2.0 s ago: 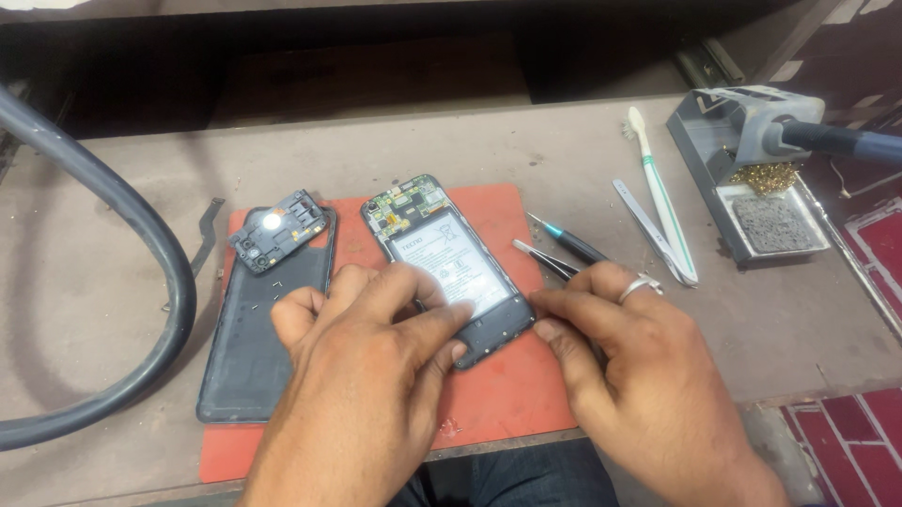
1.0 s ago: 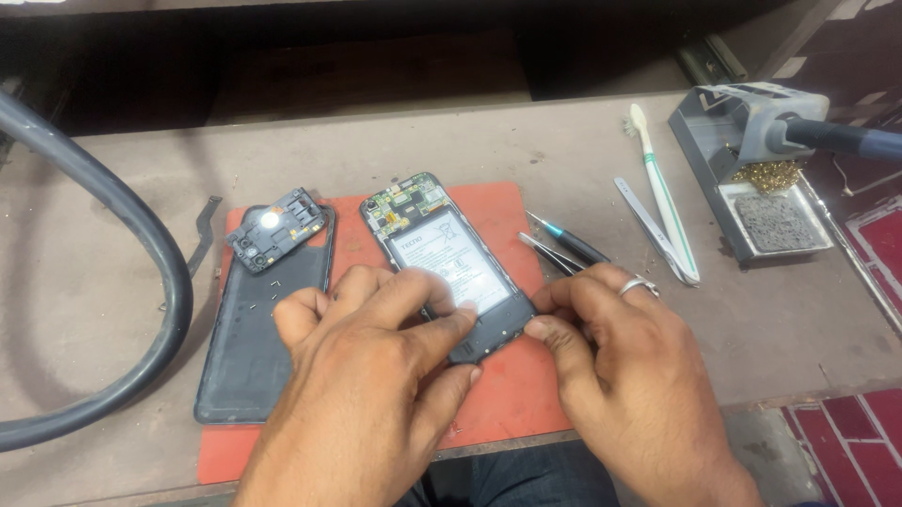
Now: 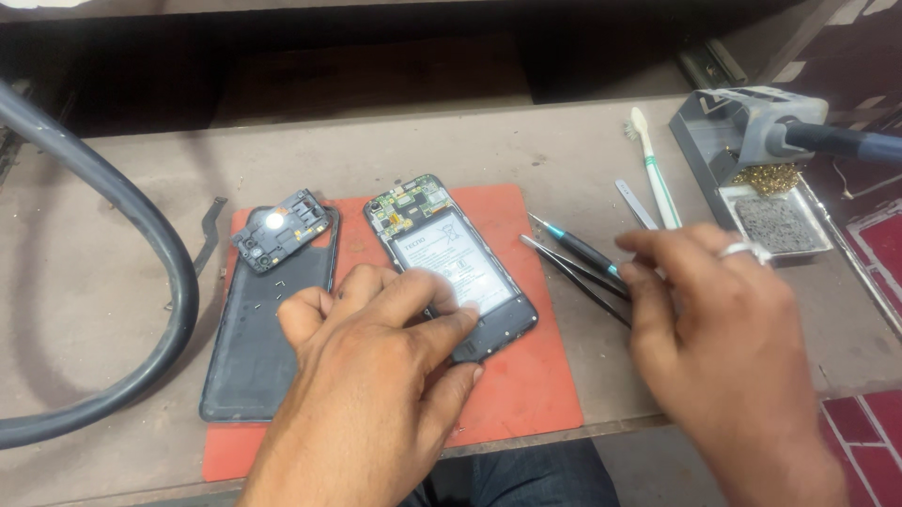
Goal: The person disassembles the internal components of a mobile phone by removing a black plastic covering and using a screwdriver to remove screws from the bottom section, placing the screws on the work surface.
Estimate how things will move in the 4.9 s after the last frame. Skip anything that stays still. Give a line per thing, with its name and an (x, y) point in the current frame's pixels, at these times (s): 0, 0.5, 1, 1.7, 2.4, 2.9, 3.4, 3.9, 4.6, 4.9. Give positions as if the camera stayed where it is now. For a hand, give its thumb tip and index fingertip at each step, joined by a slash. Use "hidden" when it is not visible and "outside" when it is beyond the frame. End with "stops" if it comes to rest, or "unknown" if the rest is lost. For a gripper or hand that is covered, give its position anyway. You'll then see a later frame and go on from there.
black and teal precision screwdriver: (582, 249) (620, 198) (616, 294) (554, 295) (518, 306) (525, 313) (524, 310) (526, 307) (537, 297) (534, 297)
right hand: (632, 268)/(632, 245) (646, 240)/(643, 198) (581, 312)/(577, 281) (539, 325)/(603, 245) (512, 333)/(546, 258) (517, 361)/(563, 273) (535, 333)/(558, 268) (545, 321)/(557, 266) (534, 326)/(571, 255) (549, 316)/(576, 251)

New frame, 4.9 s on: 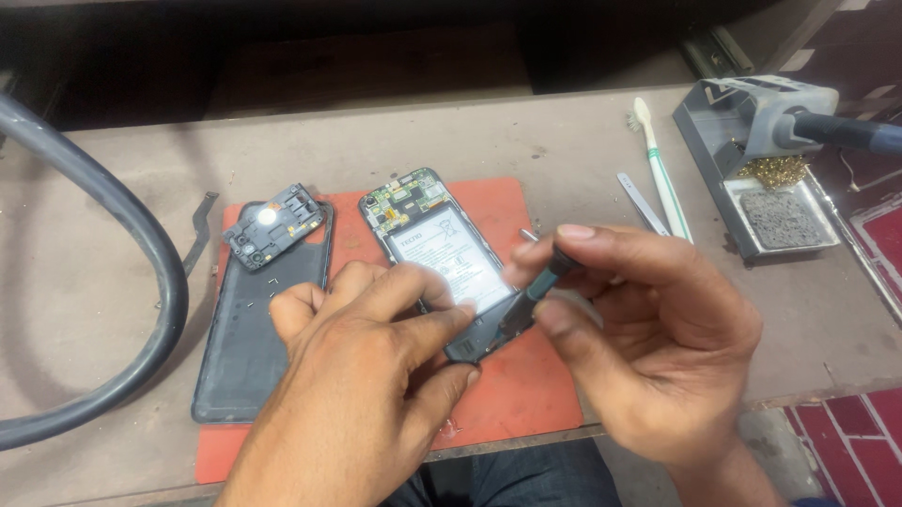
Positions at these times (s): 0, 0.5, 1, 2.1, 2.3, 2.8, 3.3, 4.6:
black and teal precision screwdriver: (534, 293) (535, 299) (549, 294) (524, 318) (531, 307) (533, 293) (540, 286) (552, 289)
right hand: (549, 312)/(576, 246) (541, 320)/(575, 248) (546, 308)/(584, 242) (529, 342)/(559, 271) (547, 323)/(571, 257) (528, 329)/(569, 247) (532, 309)/(575, 228) (557, 303)/(597, 235)

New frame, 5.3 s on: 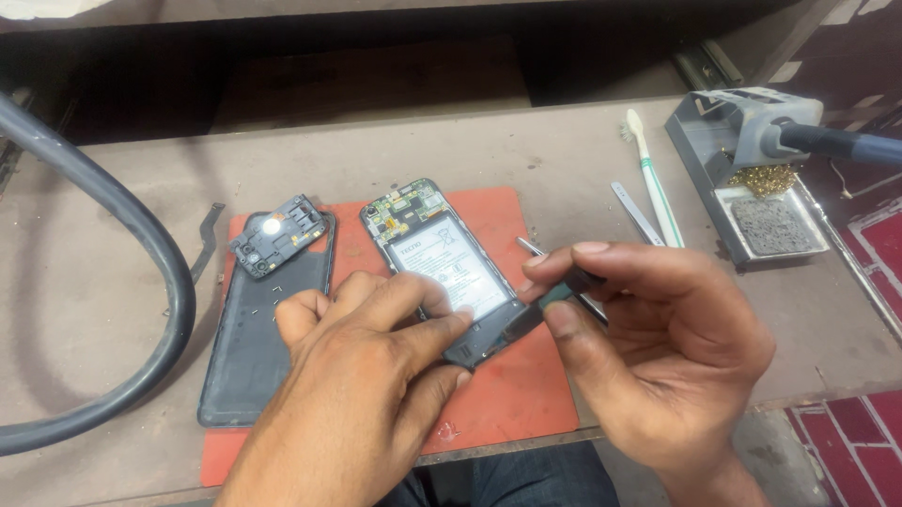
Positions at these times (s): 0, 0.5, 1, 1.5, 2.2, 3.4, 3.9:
black and teal precision screwdriver: (544, 304) (523, 325) (537, 305) (580, 285) (564, 249) stops
narrow black plastic speaker cover: (488, 334) (488, 334) (488, 334) (488, 334) (488, 334) (495, 331) (520, 297)
left hand: (460, 383)/(466, 331) (460, 381)/(466, 329) (460, 383)/(466, 330) (457, 379)/(464, 330) (459, 382)/(468, 326) (455, 376)/(458, 334) (468, 387)/(445, 308)
right hand: (558, 307)/(589, 261) (516, 348)/(557, 287) (530, 328)/(581, 257) (586, 300)/(623, 318) (550, 338)/(517, 304) (546, 331)/(541, 306) (566, 306)/(570, 280)

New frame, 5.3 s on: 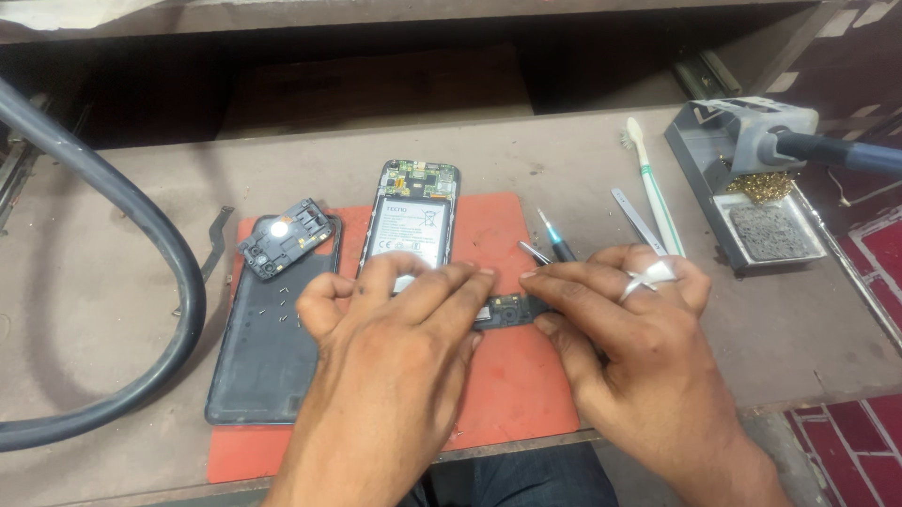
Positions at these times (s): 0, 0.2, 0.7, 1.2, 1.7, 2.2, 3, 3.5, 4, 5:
narrow black plastic speaker cover: (509, 310) (510, 311) (510, 287) (514, 307) (536, 318) (332, 235) (291, 252) stops
black tweezers: (538, 255) (538, 255) (538, 255) (538, 255) (538, 255) (538, 255) (538, 255) (585, 288) (641, 254) (627, 249)
left hand: (468, 336)/(483, 277) (469, 329)/(483, 303) (470, 322)/(479, 251) (465, 314)/(482, 277) (487, 342)/(497, 295) (283, 267)/(277, 249) (232, 288)/(250, 265) (425, 322)/(438, 288) (466, 333)/(479, 303) (464, 340)/(477, 311)
right hand: (549, 324)/(532, 286) (537, 327)/(527, 296) (557, 309)/(549, 282) (553, 300)/(550, 293) (585, 297)/(585, 266) (563, 306)/(583, 247) (685, 234)/(691, 205) (565, 304)/(582, 272) (634, 262)/(632, 235) (623, 251)/(620, 232)

